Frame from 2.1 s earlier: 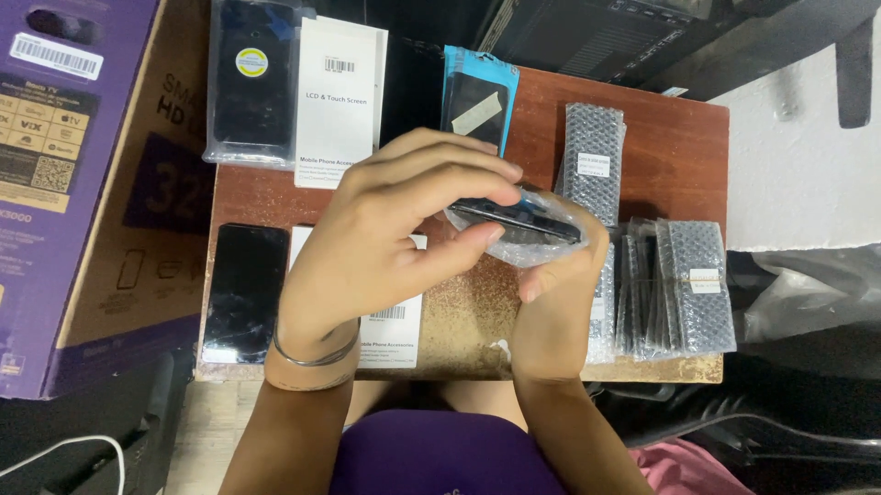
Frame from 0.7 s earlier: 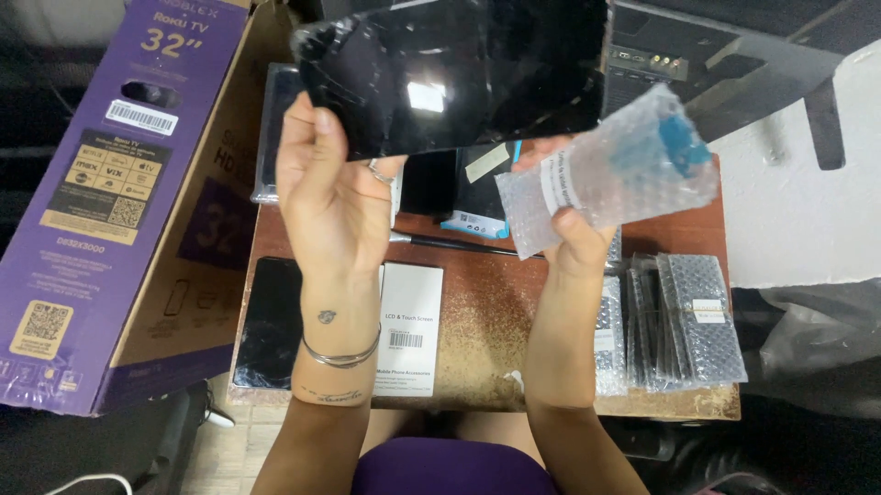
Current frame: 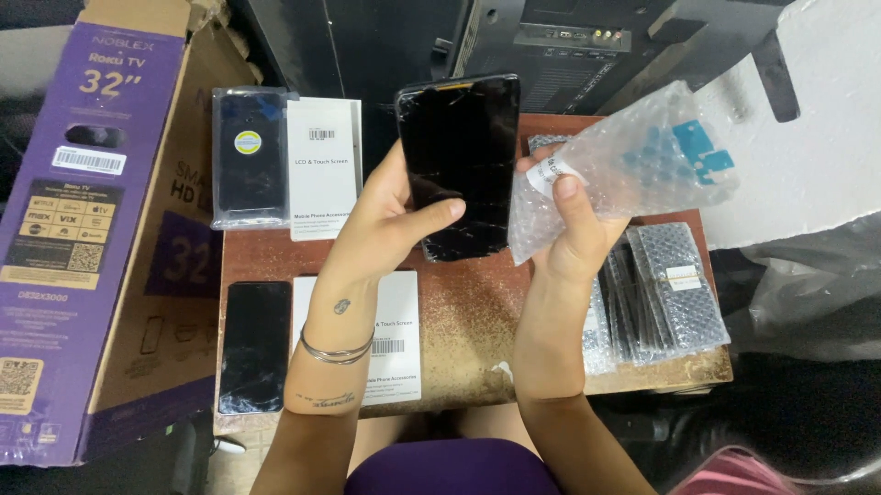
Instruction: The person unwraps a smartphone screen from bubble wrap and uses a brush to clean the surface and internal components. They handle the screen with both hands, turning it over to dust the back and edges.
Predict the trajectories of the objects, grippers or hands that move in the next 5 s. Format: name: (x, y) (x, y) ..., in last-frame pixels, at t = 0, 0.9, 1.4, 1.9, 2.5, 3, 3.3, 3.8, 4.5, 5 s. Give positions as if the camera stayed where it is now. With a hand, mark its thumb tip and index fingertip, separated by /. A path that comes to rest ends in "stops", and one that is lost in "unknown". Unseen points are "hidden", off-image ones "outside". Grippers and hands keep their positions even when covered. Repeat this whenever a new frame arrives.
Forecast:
cracked black phone screen: (461, 165) (402, 139) (414, 163) (399, 229) (384, 250) (383, 212) (386, 202) (395, 187) hidden hidden
bubble wrap sleeve labeled Motorola E32: (619, 168) (537, 171) (511, 159) (480, 195) (435, 215) (461, 193) (460, 195) (418, 200) (404, 204) (404, 186)
left hand: (461, 203)/(452, 123) (376, 183)/(382, 169) (379, 176)/(375, 155) (383, 225)/(380, 184) (390, 228)/(375, 136) (353, 178)/(352, 149) (350, 145)/(366, 137) (436, 184)/(417, 138) (380, 180)/(366, 124) (396, 178)/(347, 114)
right hand: (561, 174)/(594, 142) (489, 217)/(515, 150) (473, 205)/(545, 109) (483, 222)/(487, 139) (447, 248)/(424, 170) (440, 239)/(461, 155) (444, 240)/(463, 158) (384, 244)/(424, 147) (420, 242)/(463, 168) (420, 258)/(473, 170)

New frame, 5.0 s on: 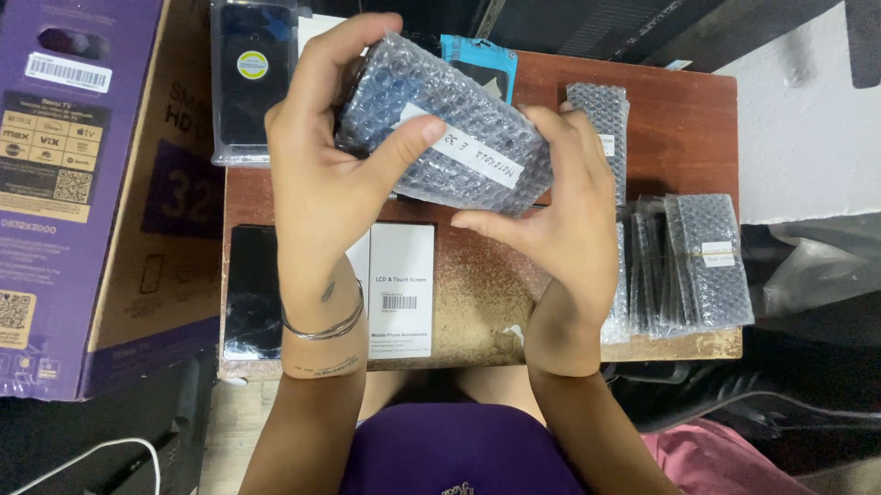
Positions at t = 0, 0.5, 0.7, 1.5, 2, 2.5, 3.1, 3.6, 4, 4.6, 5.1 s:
bubble wrap sleeve labeled Motorola E32: (447, 131) (543, 60) (584, 51) (547, 68) (553, 64) (569, 66) (549, 67) (560, 94) (566, 92) (575, 89) (571, 87)
left hand: (444, 120)/(389, 28) (519, 175)/(462, 58) (522, 169)/(507, 88) (497, 160)/(485, 91) (509, 155)/(487, 83) (508, 159)/(486, 83) (492, 166)/(485, 71) (458, 158)/(457, 69) (475, 159)/(466, 68) (477, 151)/(475, 64) (474, 145)/(476, 72)
right hand: (453, 217)/(525, 117) (538, 154)/(568, 111) (538, 155)/(576, 117) (530, 163)/(570, 140) (534, 149)/(574, 143) (522, 155)/(575, 142) (517, 176)/(561, 161) (509, 182)/(532, 177) (507, 177)/(535, 198) (519, 166)/(567, 198) (514, 162)/(547, 190)

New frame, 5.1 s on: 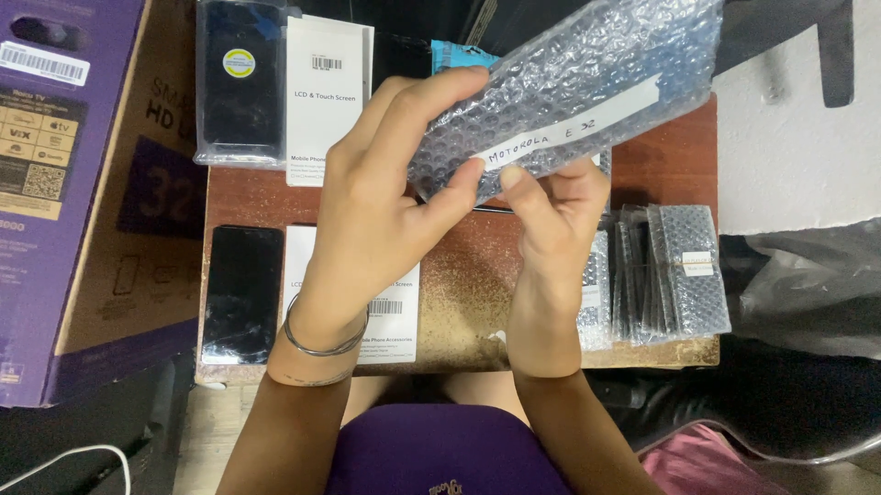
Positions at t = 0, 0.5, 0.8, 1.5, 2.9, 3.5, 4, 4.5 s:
bubble wrap sleeve labeled Motorola E32: (567, 99) (564, 97) (571, 98) (578, 102) (559, 103) (545, 284) (480, 301) (476, 302)
left hand: (472, 153)/(477, 81) (464, 150)/(472, 83) (468, 150)/(477, 91) (483, 154)/(481, 77) (456, 157)/(423, 63) (397, 333)/(388, 287) (350, 387)/(353, 380) (359, 379)/(359, 370)
right hand: (508, 170)/(540, 198) (504, 165)/(524, 181) (506, 166)/(522, 180) (517, 170)/(536, 182) (668, 493)/(658, 454) (560, 306)/(586, 316) (499, 305)/(514, 300) (494, 310)/(518, 289)

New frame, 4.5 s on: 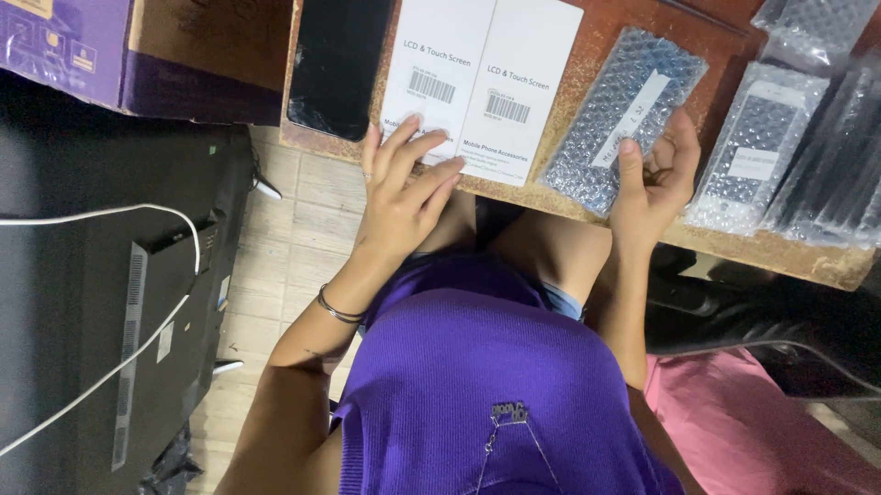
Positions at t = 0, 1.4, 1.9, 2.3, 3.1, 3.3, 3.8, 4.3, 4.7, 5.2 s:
bubble wrap sleeve labeled Motorola E32: (622, 121) (509, 99) (515, 92) (515, 92) (515, 92) (515, 92) (515, 92) (515, 92) (515, 92) (496, 106)
white LCD & Touch Screen box: (516, 91) (630, 105) (605, 95) (608, 106) stops
cracked black phone screen: hidden hidden hidden hidden (535, 180) (525, 142) (496, 220) (425, 195) (417, 214) (442, 203)
bubble wrap sleeve with small printed label: hidden hidden hidden hidden (693, 209) (859, 170) (747, 63) stops
left hand: (460, 176)/(463, 165) (474, 182)/(471, 157) (475, 176)/(473, 156) (479, 181)/(475, 156) (504, 133)/(566, 145) (452, 129)/(484, 123) (453, 241)/(455, 215) (397, 184)/(463, 178) (361, 198)/(472, 196) (403, 187)/(483, 193)
right hand: (632, 143)/(679, 118) (526, 83)/(557, 88) (490, 138)/(564, 56) unknown

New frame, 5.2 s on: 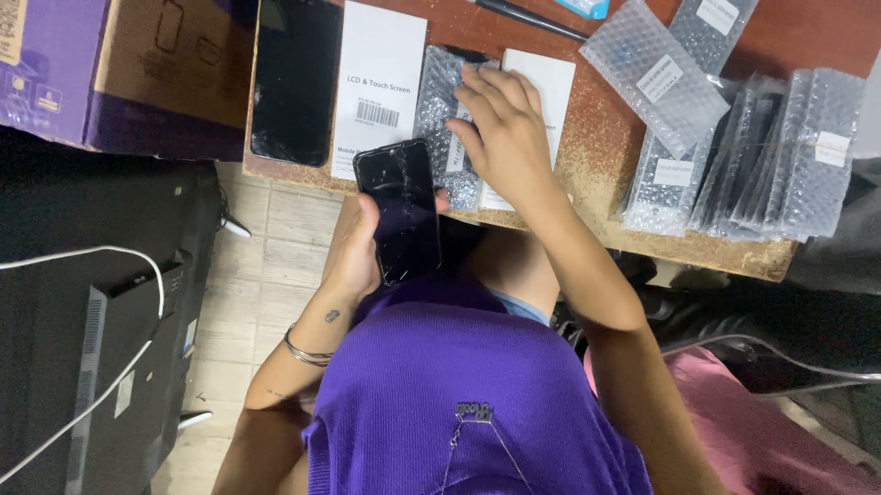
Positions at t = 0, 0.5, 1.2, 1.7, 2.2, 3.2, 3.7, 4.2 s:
cracked black phone screen: (401, 210) (400, 205) (402, 205) (369, 175) (366, 187) (528, 145) (517, 149) (530, 145)
bubble wrap sleeve with small printed label: (654, 77) (654, 77) (654, 77) (664, 100) (674, 122) stops
black-handled brush with yellow bristles: (534, 19) (534, 19) (513, 24) (560, 51) (631, 92) (736, 286) (632, 226) (663, 157)
left hand: (362, 194)/(439, 201) (364, 191)/(440, 195) (345, 180)/(445, 188) (314, 150)/(405, 145) (310, 173)/(386, 164) (496, 103)/(562, 135) (493, 107)/(494, 117) (506, 104)/(562, 141)
right hand: (446, 121)/(456, 90) (448, 118)/(453, 95) (528, 34)/(529, 19) unknown

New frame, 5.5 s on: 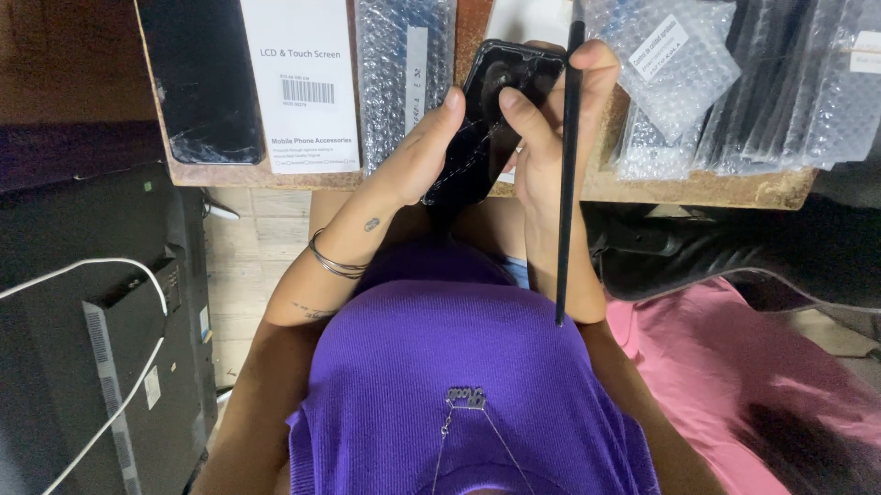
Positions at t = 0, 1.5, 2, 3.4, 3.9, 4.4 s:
cracked black phone screen: (489, 124) (480, 112) (462, 101) (449, 60) (473, 111) (416, 84)
black-handled brush with yellow bristles: (570, 138) (615, 256) (581, 282) (650, 268) (607, 216) (658, 272)
left hand: (458, 93)/(521, 122) (433, 69)/(517, 111) (402, 55)/(506, 97) (375, 13)/(500, 32) (440, 53)/(509, 74) (374, 70)/(455, 11)
right hand: (504, 94)/(573, 66) (570, 171)/(515, 180) (510, 228)/(491, 238) (576, 210)/(543, 203) (548, 153)/(535, 130) (598, 213)/(562, 209)

